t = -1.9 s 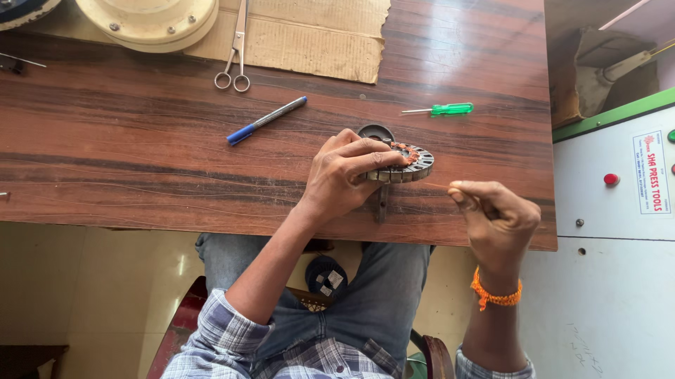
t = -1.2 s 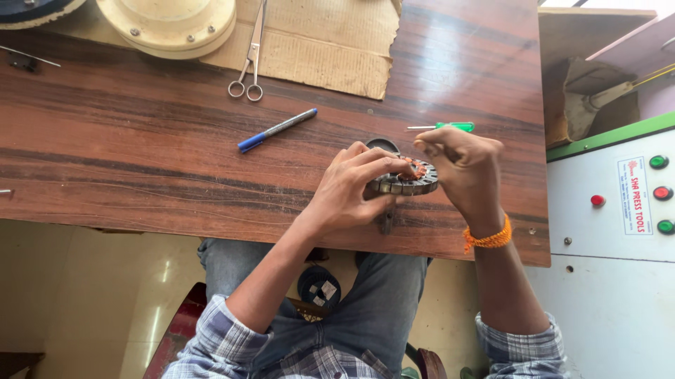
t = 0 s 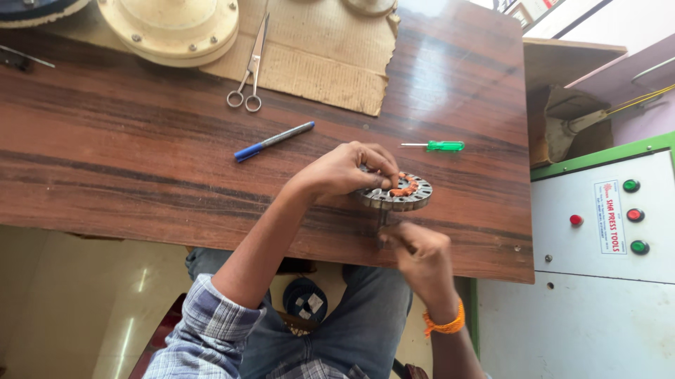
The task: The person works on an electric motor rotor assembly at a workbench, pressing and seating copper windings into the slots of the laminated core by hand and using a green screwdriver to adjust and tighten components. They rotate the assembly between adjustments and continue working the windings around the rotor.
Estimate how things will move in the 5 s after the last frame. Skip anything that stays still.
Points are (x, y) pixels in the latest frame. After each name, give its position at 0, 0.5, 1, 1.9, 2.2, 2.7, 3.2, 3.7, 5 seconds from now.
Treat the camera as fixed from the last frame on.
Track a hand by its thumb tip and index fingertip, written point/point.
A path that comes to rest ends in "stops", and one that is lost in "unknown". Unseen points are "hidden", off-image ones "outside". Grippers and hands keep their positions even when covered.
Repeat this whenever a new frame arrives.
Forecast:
green-handled screwdriver: (437, 145) (437, 145) (437, 145) (437, 145) (437, 145) (437, 145) (437, 145) (437, 145) (457, 179)
left hand: (388, 190)/(397, 184) (391, 213)/(407, 187) (389, 209)/(402, 186) (411, 181)/(396, 160) (394, 186)/(403, 179) (389, 188)/(402, 180) (393, 216)/(407, 184) (378, 202)/(399, 181) (379, 215)/(395, 184)
right hand: (389, 233)/(384, 229) (399, 246)/(396, 242) (440, 208)/(443, 204) (405, 156)/(403, 152) (414, 180)/(416, 179) (405, 221)/(403, 219) (387, 257)/(386, 255) (461, 171)/(467, 156) (469, 207)/(506, 201)

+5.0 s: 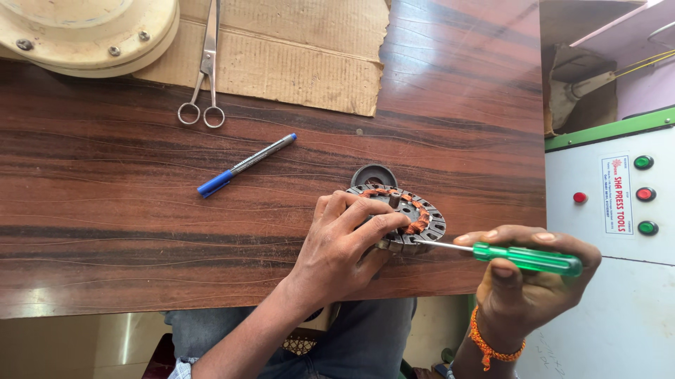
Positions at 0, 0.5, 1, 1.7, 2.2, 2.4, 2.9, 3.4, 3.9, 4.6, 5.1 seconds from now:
green-handled screwdriver: (501, 255) (481, 280) (515, 276) (466, 273) (469, 268) (471, 269) (471, 238) (457, 266) (445, 248) (488, 247) (514, 264)
left hand: (385, 252)/(404, 220) (382, 249)/(403, 218) (382, 249)/(402, 219) (382, 247)/(404, 217) (382, 248)/(408, 222) (381, 250)/(407, 223) (383, 249)/(407, 220) (381, 243)/(407, 218) (386, 240)/(410, 216) (387, 241)/(404, 215) (380, 244)/(399, 193)
right hand: (503, 263)/(543, 243) (471, 278)/(517, 271) (520, 273)/(535, 263) (443, 269)/(462, 251) (435, 260)/(453, 239) (439, 276)/(454, 246) (452, 243)/(458, 222) (429, 265)/(448, 242) (418, 250)/(438, 227) (459, 242)/(470, 223) (498, 265)/(498, 242)

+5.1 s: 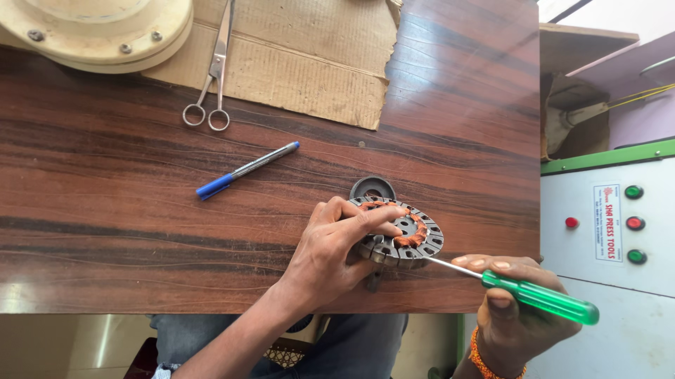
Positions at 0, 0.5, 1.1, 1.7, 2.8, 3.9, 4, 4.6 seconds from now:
slotted motor rotor with copper windings and shaft: (395, 231) (396, 232) (396, 232) (394, 231) (396, 231) (402, 233) (403, 233) (405, 218)
green-handled screwdriver: (510, 287) (483, 265) (483, 284) (435, 286) (476, 280) (472, 299) (503, 304) (497, 223)
left hand: (377, 260)/(399, 209) (382, 265)/(402, 234) (383, 266)/(403, 235) (383, 261)/(406, 234) (385, 257)/(406, 217) (377, 255)/(409, 197) (387, 253)/(410, 198) (385, 234)/(410, 226)
right hand: (495, 288)/(495, 264) (470, 281)/(473, 256) (462, 281)/(471, 264) (421, 273)/(441, 249) (450, 268)/(462, 245) (472, 255)/(481, 241) (466, 237)/(471, 222) (485, 192)/(458, 184)

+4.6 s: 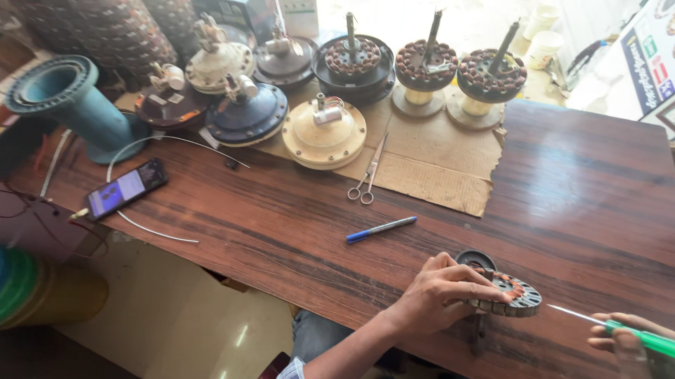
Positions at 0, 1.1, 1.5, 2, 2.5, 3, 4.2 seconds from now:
slotted motor rotor with copper windings and shaft: (501, 294) (500, 289) (500, 288) (495, 288) (491, 279) (504, 290) (506, 293)
green-handled screwdriver: (622, 331) (568, 305) stops
left hand: (482, 308)/(504, 298) (481, 311)/(491, 291) (481, 296)/(499, 284) (480, 296)/(503, 278) (484, 287)/(509, 270) (499, 299)/(509, 277) (493, 296)/(507, 279)
right hand: (629, 316)/(590, 303) (573, 306)/(575, 304) (579, 300)/(578, 294) (588, 312)/(580, 306) (604, 319)/(594, 314) (495, 306)/(502, 296) (535, 324)/(526, 320)

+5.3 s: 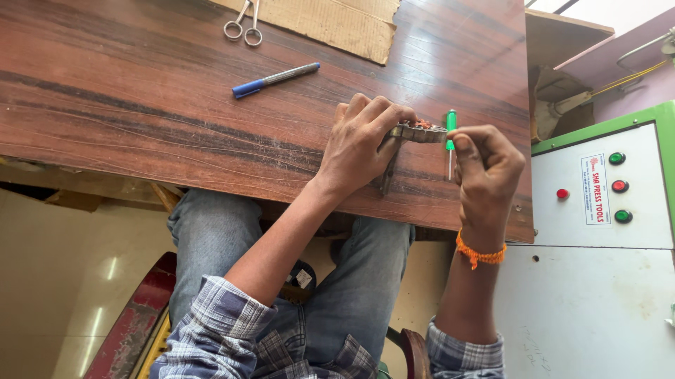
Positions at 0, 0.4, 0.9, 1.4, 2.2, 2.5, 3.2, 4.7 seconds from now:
left hand: (401, 138)/(413, 117) (401, 140)/(414, 119) (404, 140)/(417, 120) (425, 96)/(401, 52) (402, 118)/(411, 115) (400, 117)/(414, 117) (411, 140)/(426, 123) (402, 120)/(410, 117)
right hand: (456, 134)/(452, 138) (453, 121)/(445, 126) (447, 77)/(445, 79) (420, 69)/(425, 65) (427, 136)/(430, 136) (407, 156)/(408, 156) (458, 168)/(458, 164) (428, 131)/(432, 127)

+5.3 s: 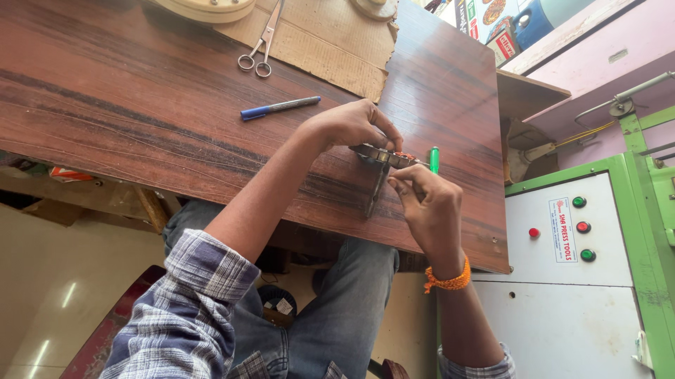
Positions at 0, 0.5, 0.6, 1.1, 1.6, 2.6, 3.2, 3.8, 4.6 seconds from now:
slotted motor rotor with copper windings and shaft: (387, 158) (396, 165) (396, 164) (396, 165) (400, 165) (390, 159) (398, 164) stops
left hand: (387, 152)/(397, 149) (394, 180)/(410, 153) (396, 175)/(410, 150) (395, 174)/(409, 152) (398, 176)/(409, 154) (388, 154)/(397, 151) (398, 173)/(409, 151) (399, 173)/(406, 151) (400, 183)/(397, 157)
right hand: (395, 178)/(395, 176) (394, 209)/(394, 205) (418, 210)/(416, 206) (431, 162)/(435, 161) (424, 125)/(426, 124) (396, 182)/(399, 181) (425, 210)/(424, 208) (431, 139)/(431, 139) (410, 127)/(409, 124)

